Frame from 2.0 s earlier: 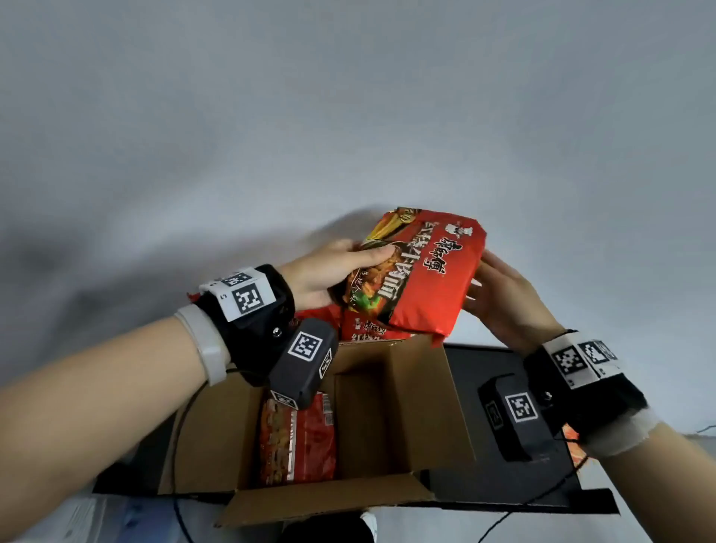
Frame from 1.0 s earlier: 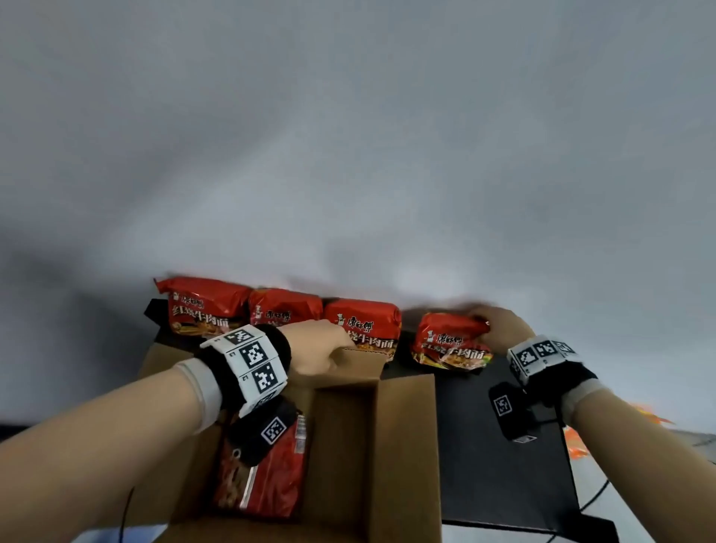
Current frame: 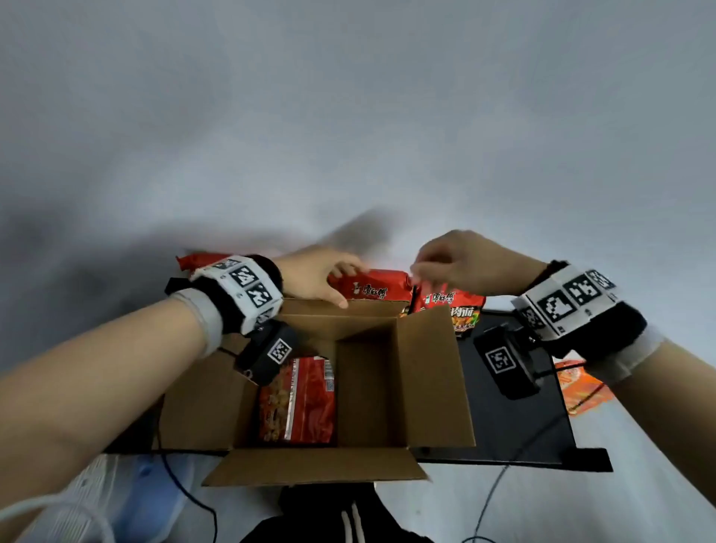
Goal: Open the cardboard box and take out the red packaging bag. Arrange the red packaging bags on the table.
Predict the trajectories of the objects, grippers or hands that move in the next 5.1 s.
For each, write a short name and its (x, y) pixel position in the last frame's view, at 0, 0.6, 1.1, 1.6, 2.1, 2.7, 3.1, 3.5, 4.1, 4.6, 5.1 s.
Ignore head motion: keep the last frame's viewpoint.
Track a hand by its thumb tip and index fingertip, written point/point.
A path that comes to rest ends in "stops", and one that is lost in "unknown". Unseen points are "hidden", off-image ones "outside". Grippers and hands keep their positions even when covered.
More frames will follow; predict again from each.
red instant noodle bag: (298, 401) (298, 401) (286, 393) (338, 285) (474, 302) (581, 286) (578, 310) (525, 315) (520, 311) (527, 313) (527, 313)
left hand: (349, 309)/(367, 274) (266, 309)/(255, 323) (258, 310)/(250, 324) (314, 209)/(324, 254) (451, 271)/(449, 263) (560, 293)/(535, 258) (559, 294)/(553, 271) (383, 263)/(389, 264) (372, 273)/(379, 272) (330, 266)/(337, 266) (235, 323)/(209, 301)
right hand: (409, 270)/(414, 286) (317, 379)/(328, 372) (288, 382)/(297, 375) (379, 308)/(351, 256) (549, 245)/(524, 222) (619, 303)/(584, 276) (579, 303)/(574, 278) (536, 314)/(526, 289) (534, 306)/(551, 285) (539, 288)/(540, 291) (427, 346)/(462, 359)

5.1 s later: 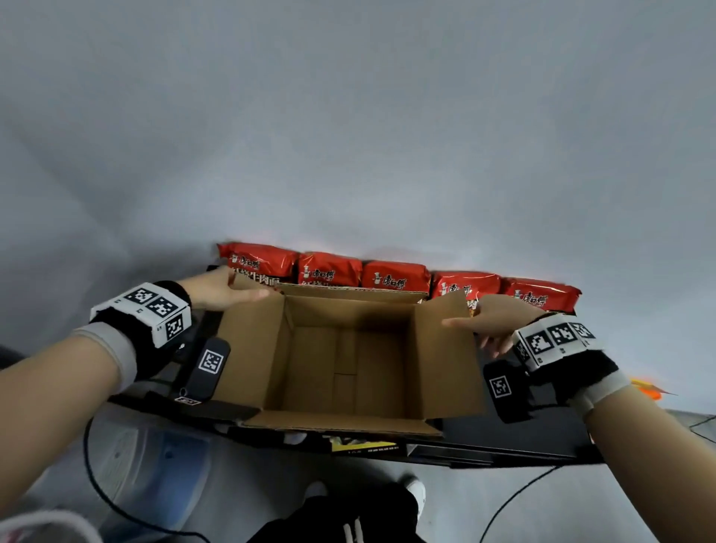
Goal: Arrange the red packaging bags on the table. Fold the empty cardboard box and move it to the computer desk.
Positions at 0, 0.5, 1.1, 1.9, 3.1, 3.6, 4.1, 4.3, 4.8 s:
brown cardboard box: (347, 360) (342, 356) (363, 351) (352, 354) (356, 362) stops
thin black utility knife: (438, 386) (438, 386) (438, 386) (438, 386) (438, 386) (438, 386) (448, 367) (450, 316) (423, 324)
left hand: (269, 294)/(245, 279) (240, 322)/(245, 318) (315, 325)/(312, 317) (245, 430)/(315, 373) (308, 359)/(315, 322) (308, 353)/(314, 322) (307, 351)/(314, 322) (308, 349)/(314, 324) (311, 345)/(299, 303)
right hand: (441, 323)/(474, 338) (410, 297)/(418, 291) (407, 267)/(413, 286) (380, 319)/(374, 317) (407, 343)/(415, 337) (430, 401)/(440, 411) (448, 381)/(449, 384) (444, 329)/(442, 334) (406, 345)/(419, 329)

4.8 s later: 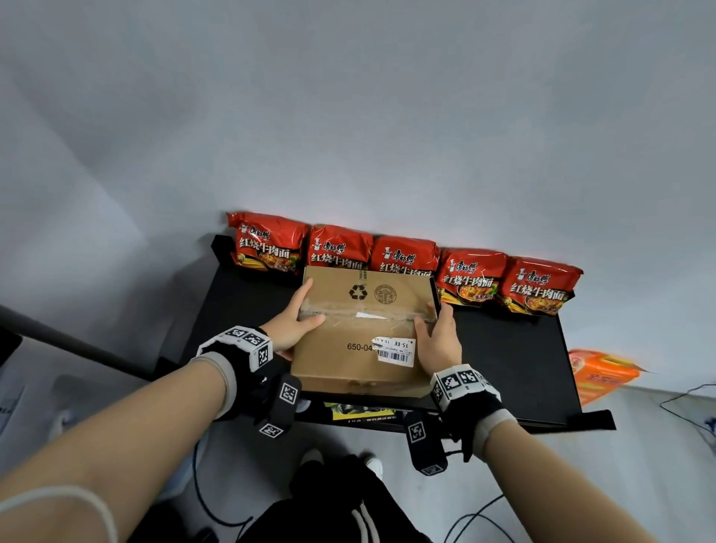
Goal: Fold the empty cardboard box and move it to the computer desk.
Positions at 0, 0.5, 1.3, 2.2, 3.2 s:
brown cardboard box: (365, 331) (357, 342) outside hidden hidden
thin black utility knife: (435, 298) (424, 302) outside hidden hidden
left hand: (327, 315)/(314, 274) (311, 326)/(281, 294) unknown
right hand: (418, 317)/(431, 303) (422, 317)/(430, 310) outside unknown

